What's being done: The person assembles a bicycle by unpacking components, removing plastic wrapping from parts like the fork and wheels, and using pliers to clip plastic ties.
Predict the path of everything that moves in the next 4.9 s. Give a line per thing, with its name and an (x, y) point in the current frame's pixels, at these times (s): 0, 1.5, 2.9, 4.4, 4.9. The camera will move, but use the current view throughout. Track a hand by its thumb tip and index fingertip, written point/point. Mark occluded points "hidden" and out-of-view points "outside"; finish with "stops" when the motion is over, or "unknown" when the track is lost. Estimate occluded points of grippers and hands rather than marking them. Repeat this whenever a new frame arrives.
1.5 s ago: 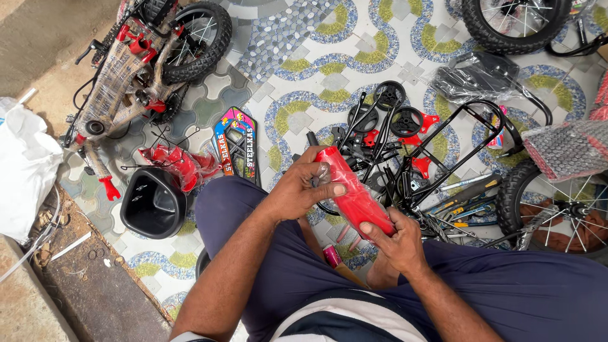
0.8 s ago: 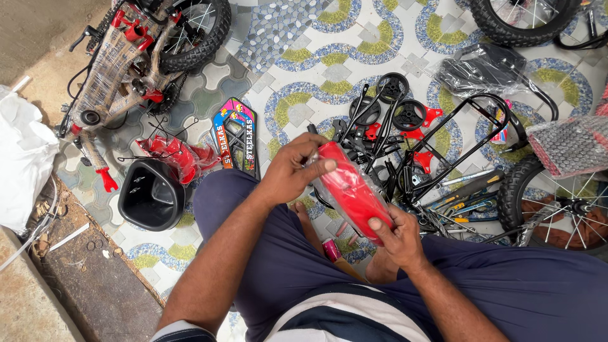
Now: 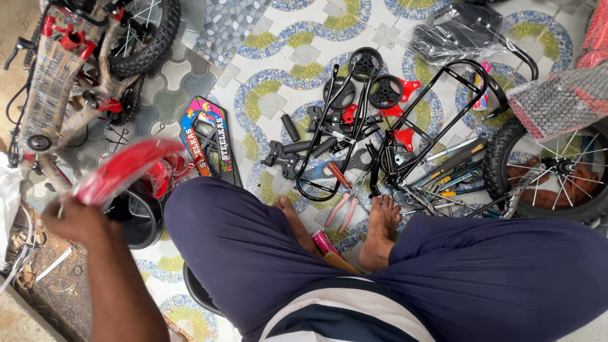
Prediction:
red mudguard in clear plastic: (123, 166) hidden (134, 255) stops
long bubble-wrapped part: (562, 102) (599, 92) (517, 177) stops
small clear bag of hardware: hidden hidden hidden (342, 181) (350, 197)
left hand: (65, 195)/(55, 196) (124, 233)/(120, 244) (314, 207)/(311, 204) (338, 179)/(339, 180) (346, 195)/(354, 200)
right hand: (478, 197)/(519, 182) (567, 109)/(585, 109) (390, 168)/(386, 161) (346, 182)/(342, 177) (348, 191)/(342, 192)

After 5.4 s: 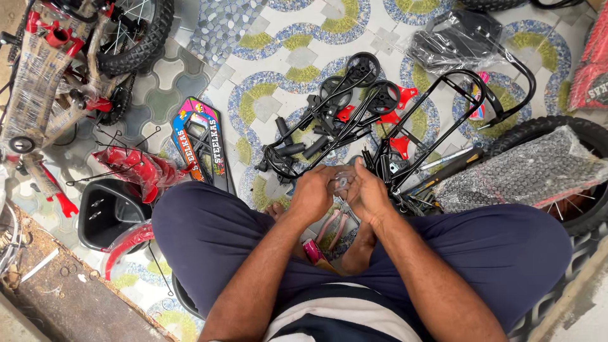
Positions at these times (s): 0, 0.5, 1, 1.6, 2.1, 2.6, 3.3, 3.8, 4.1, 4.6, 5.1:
black plastic training wheel: (382, 97) (382, 97) (382, 97) (382, 97) (382, 97) (382, 97) (382, 97) (382, 97) (382, 97) (382, 97) (385, 113)
black slotted metal bracket: hidden hidden hidden hidden hidden hidden (294, 174) (306, 179) (315, 176) (326, 174) (314, 186)
left hand: (333, 184)/(342, 168) (333, 176)/(338, 167) (327, 212)/(322, 205) (331, 209)/(315, 197) (305, 177)/(287, 161) (305, 172)/(297, 165) (303, 172)/(302, 175) (313, 176)/(307, 177) (322, 177)/(314, 171) (333, 178)/(331, 170) (321, 185)/(317, 186)
right hand: (360, 160)/(343, 168) (357, 161)/(338, 170) (346, 178)/(346, 176) (348, 168)/(345, 162) (347, 157)/(338, 152) (308, 158)/(316, 138) (352, 175)/(353, 175) (358, 180)/(356, 171) (338, 159)/(337, 155) (337, 164)/(336, 156) (377, 127)/(403, 98)

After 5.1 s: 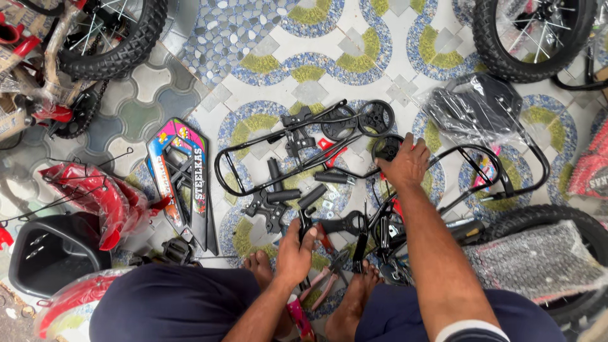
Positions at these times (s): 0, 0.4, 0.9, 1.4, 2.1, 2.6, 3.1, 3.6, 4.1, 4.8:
black plastic training wheel: (389, 150) (378, 167) (364, 230) (371, 235) (366, 241) (351, 230) (290, 204) (297, 209) (308, 209) (310, 233)
black slotted metal bracket: (305, 228) (312, 221) (339, 226) (347, 226) hidden hidden hidden hidden hidden (233, 215)
small silver bolt: (338, 210) (344, 215) (353, 220) (359, 225) hidden hidden hidden hidden hidden hidden
left hand: (314, 230)/(308, 226) (321, 223)/(314, 218) (331, 238)/(336, 219) (333, 243)/(339, 224) (338, 248)/(348, 229) (346, 242)/(349, 226) (287, 211)/(278, 181) (294, 206)/(290, 173) (304, 221)/(296, 172) (306, 195)/(307, 187)
right hand: (376, 161)/(409, 135) (371, 188)/(388, 141) (358, 258)/(381, 196) (359, 258)/(376, 201) (353, 261)/(370, 207) (378, 200)/(383, 196) (342, 214)/(341, 214) (339, 211)/(342, 207) (351, 197)/(353, 192) (328, 243)/(329, 237)

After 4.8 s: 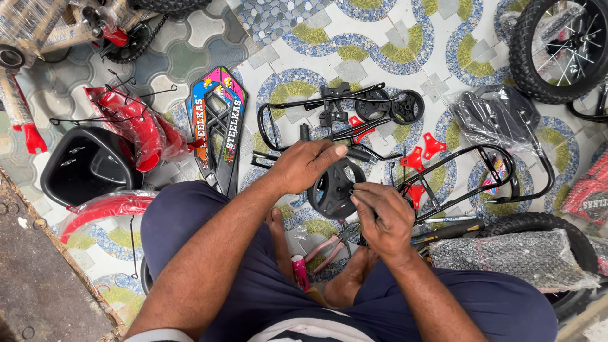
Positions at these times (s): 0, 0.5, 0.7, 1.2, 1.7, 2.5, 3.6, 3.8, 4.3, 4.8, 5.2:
black plastic training wheel: (336, 188) (336, 191) (337, 191) (337, 180) (334, 173) (347, 174) (350, 180) (350, 177) (350, 175) (347, 171) (338, 154)
small silver nut: hidden hidden hidden hidden hidden (385, 176) (354, 179) (354, 177) (354, 172) (350, 174) (342, 156)
left hand: (342, 150)/(336, 151) (345, 152)/(335, 161) (344, 151)/(334, 158) (336, 139)/(325, 156) (333, 136)/(323, 146) (351, 138)/(335, 151) (353, 145)/(341, 149) (353, 143)/(340, 148) (349, 140)/(341, 146) (345, 170)/(338, 153) (336, 154)/(326, 143)
right hand: (354, 197)/(357, 191) (342, 203)/(343, 195) (343, 200)/(345, 193) (390, 164)/(396, 156) (345, 192)/(350, 191) (387, 177)/(384, 169) (355, 176)/(355, 168) (360, 176)/(356, 166) (363, 177)/(358, 165) (359, 179)/(371, 150) (364, 185)/(369, 179)

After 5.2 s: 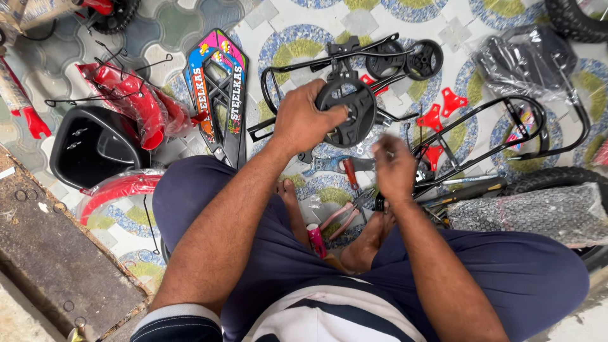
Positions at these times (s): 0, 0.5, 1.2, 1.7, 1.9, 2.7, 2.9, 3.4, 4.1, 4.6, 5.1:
black plastic training wheel: (346, 112) (332, 95) (329, 99) (330, 96) (330, 98) (333, 92) (335, 93) (339, 98) stops
black slotted metal bracket: (263, 129) (252, 125) (247, 128) (247, 123) (247, 123) (249, 120) (251, 119) (252, 124) stops
pink-handled pliers: (344, 217) (344, 217) (344, 217) (343, 221) (343, 225) (398, 261) (421, 243) (418, 179) (400, 178) (402, 180) (395, 175)
red-handled screwdriver: (351, 174) (344, 162) (378, 168) (381, 173) stops
left hand: (343, 112)/(332, 100) (331, 95)/(314, 91) (329, 99)/(315, 89) (331, 98)/(315, 90) (331, 97)/(316, 89) (333, 95)/(321, 84) (336, 95)/(320, 87) (339, 99)/(322, 91) (340, 102)/(324, 94) stops
right hand: (375, 146)/(380, 138) (346, 186)/(341, 181) (367, 196)/(366, 191) (370, 196)/(368, 188) (366, 200)/(370, 198) (387, 195)/(382, 178) (392, 206)/(386, 188) (401, 168)/(409, 144) (410, 164)/(409, 141) (412, 167)/(408, 141) (400, 170)/(403, 150)

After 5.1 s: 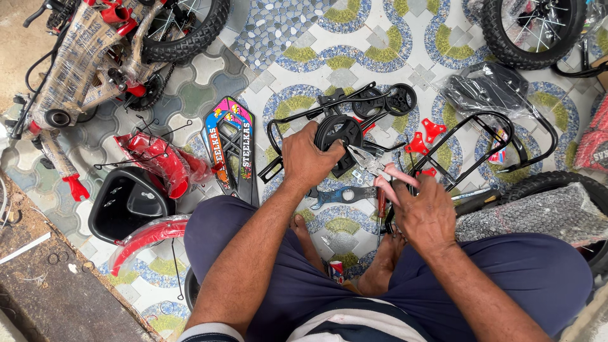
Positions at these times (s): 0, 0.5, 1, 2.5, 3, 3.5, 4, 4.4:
black plastic training wheel: (338, 139) (340, 138) (347, 146) (344, 146) (344, 144) (346, 145) (350, 149) (350, 149)
pink-handled pliers: (382, 173) (357, 201) (377, 197) (386, 198) (383, 202) (386, 198) (384, 180) (386, 181)
left hand: (339, 143)/(325, 141) (340, 149)/(319, 148) (347, 156)/(328, 151) (349, 164)/(330, 146) (349, 163)/(329, 146) (351, 164)/(331, 146) (349, 169)/(336, 150) (348, 170)/(337, 153)
right hand: (398, 196)/(397, 178) (358, 222)/(349, 218) (383, 216)/(372, 214) (378, 226)/(371, 223) (375, 239)/(367, 224) (380, 240)/(380, 197) (395, 221)/(380, 181) (393, 219)/(379, 185)

